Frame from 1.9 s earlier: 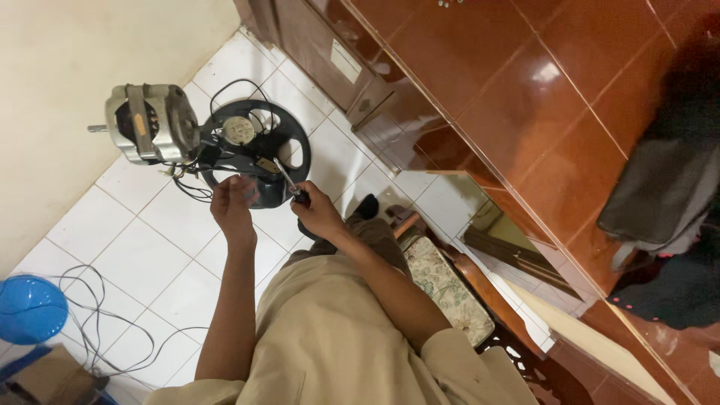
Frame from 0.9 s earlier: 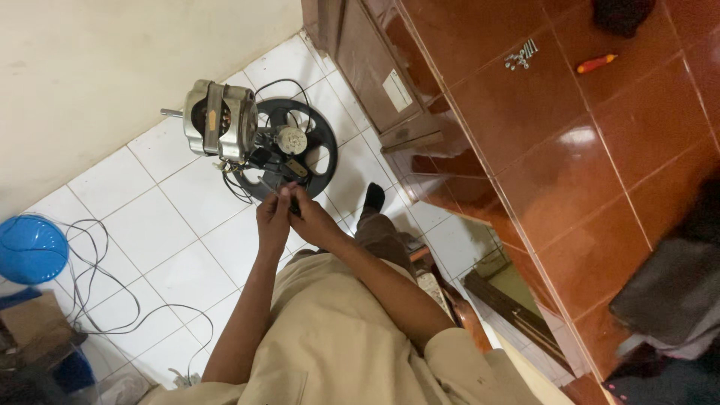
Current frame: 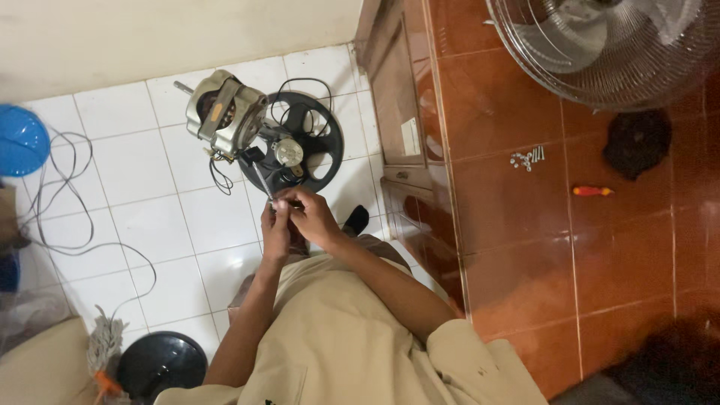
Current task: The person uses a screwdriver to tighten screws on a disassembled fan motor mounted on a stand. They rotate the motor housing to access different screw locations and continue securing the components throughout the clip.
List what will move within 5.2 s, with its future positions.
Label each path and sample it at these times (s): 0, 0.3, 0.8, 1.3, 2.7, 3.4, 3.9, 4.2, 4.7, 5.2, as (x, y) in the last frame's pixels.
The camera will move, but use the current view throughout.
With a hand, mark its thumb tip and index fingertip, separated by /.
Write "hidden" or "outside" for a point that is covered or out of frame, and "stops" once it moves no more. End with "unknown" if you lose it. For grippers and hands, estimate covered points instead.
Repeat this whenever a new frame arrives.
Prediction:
screwdriver with black and red handle: (274, 202) (243, 213) (151, 154) (164, 108) (169, 149) (163, 146) (179, 131) (183, 128) (180, 129) (166, 115)
left hand: (283, 200)/(289, 192) (258, 205)/(265, 206) (182, 142)/(163, 133) (188, 105)/(189, 106) (185, 143)/(197, 147) (181, 139)/(190, 136) (198, 132)/(198, 111) (205, 133)/(203, 115) (207, 134)/(186, 108) (183, 109)/(190, 101)
right hand: (280, 204)/(281, 198) (278, 178)/(284, 165) (200, 157)/(246, 81) (201, 148)/(231, 83) (244, 131)/(237, 93) (228, 156)/(248, 92) (260, 142)/(242, 67) (258, 133)/(237, 67) (250, 124)/(230, 69) (240, 135)/(240, 74)

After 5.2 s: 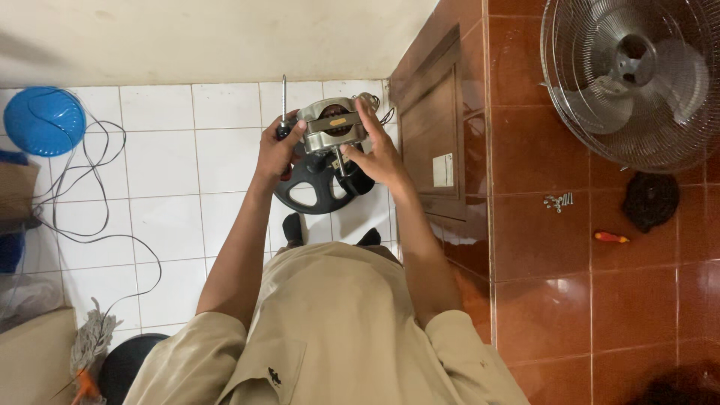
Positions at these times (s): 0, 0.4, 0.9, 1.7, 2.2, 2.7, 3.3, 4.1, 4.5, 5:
screwdriver with black and red handle: (283, 124) (282, 125) (302, 140) (298, 148) (302, 158) (297, 159) (299, 170) (322, 175) (327, 183) (322, 173)
silver fan motor: (333, 124) (335, 126) (340, 126) (325, 120) (309, 119) (314, 118) (338, 119) (373, 126) stops
left hand: (304, 121)/(301, 115) (297, 121)/(300, 119) (314, 158)/(309, 142) (313, 156)/(303, 156) (320, 155)/(308, 160) (314, 156)/(310, 159) (294, 168)/(303, 161) (326, 183)/(325, 178) (328, 191)/(327, 182) (322, 181)/(324, 167)
right hand: (343, 150)/(358, 100) (316, 149)/(369, 111) (329, 148)/(370, 101) (325, 148)/(354, 76) (325, 139)/(319, 89) (330, 137)/(324, 85) (357, 137)/(383, 121) (353, 159)/(364, 161) (360, 157)/(368, 155) (357, 158)/(365, 151)

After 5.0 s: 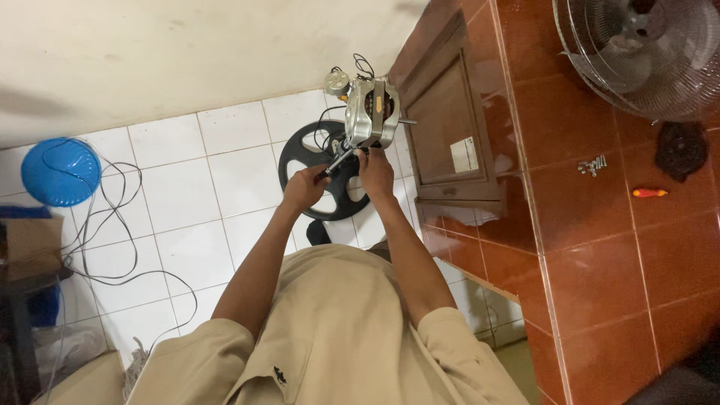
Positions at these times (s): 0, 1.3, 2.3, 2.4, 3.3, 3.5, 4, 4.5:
screwdriver with black and red handle: (326, 171) (321, 157) (321, 161) (322, 163) (321, 162) (324, 161) stops
left hand: (328, 179)/(328, 165) (318, 165)/(321, 151) (323, 163)/(316, 165) (329, 168)/(317, 170) (324, 171)/(320, 159) (326, 171)/(318, 161) (334, 171)/(325, 174) (329, 173)/(324, 163)

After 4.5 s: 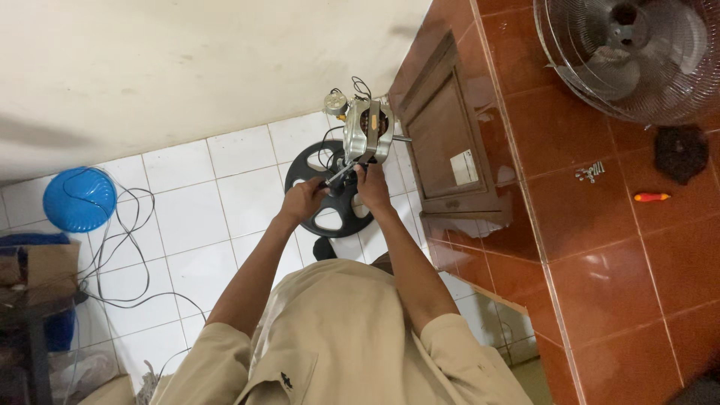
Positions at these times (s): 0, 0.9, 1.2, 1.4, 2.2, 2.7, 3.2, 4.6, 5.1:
screwdriver with black and red handle: (326, 182) (329, 183) (329, 186) (331, 185) (332, 186) (331, 188) (329, 186) (317, 165) (310, 167)
silver fan motor: (368, 129) (371, 132) (370, 133) (373, 133) (372, 135) (369, 136) (368, 136) (346, 138) (336, 137)
left hand: (327, 191)/(322, 183) (329, 191)/(323, 182) (333, 198)/(322, 188) (334, 197)/(322, 184) (333, 197)/(324, 189) (337, 199)/(324, 189) (330, 192)/(325, 187) (331, 167)/(332, 166) (323, 167)/(325, 174)
right hand: (356, 166)/(363, 158) (374, 159)/(372, 154) (376, 158)/(372, 153) (376, 161)/(373, 159) (376, 159)/(373, 158) (373, 158)/(370, 157) (370, 159)/(369, 160) (353, 160)/(349, 164) (343, 160)/(342, 158)

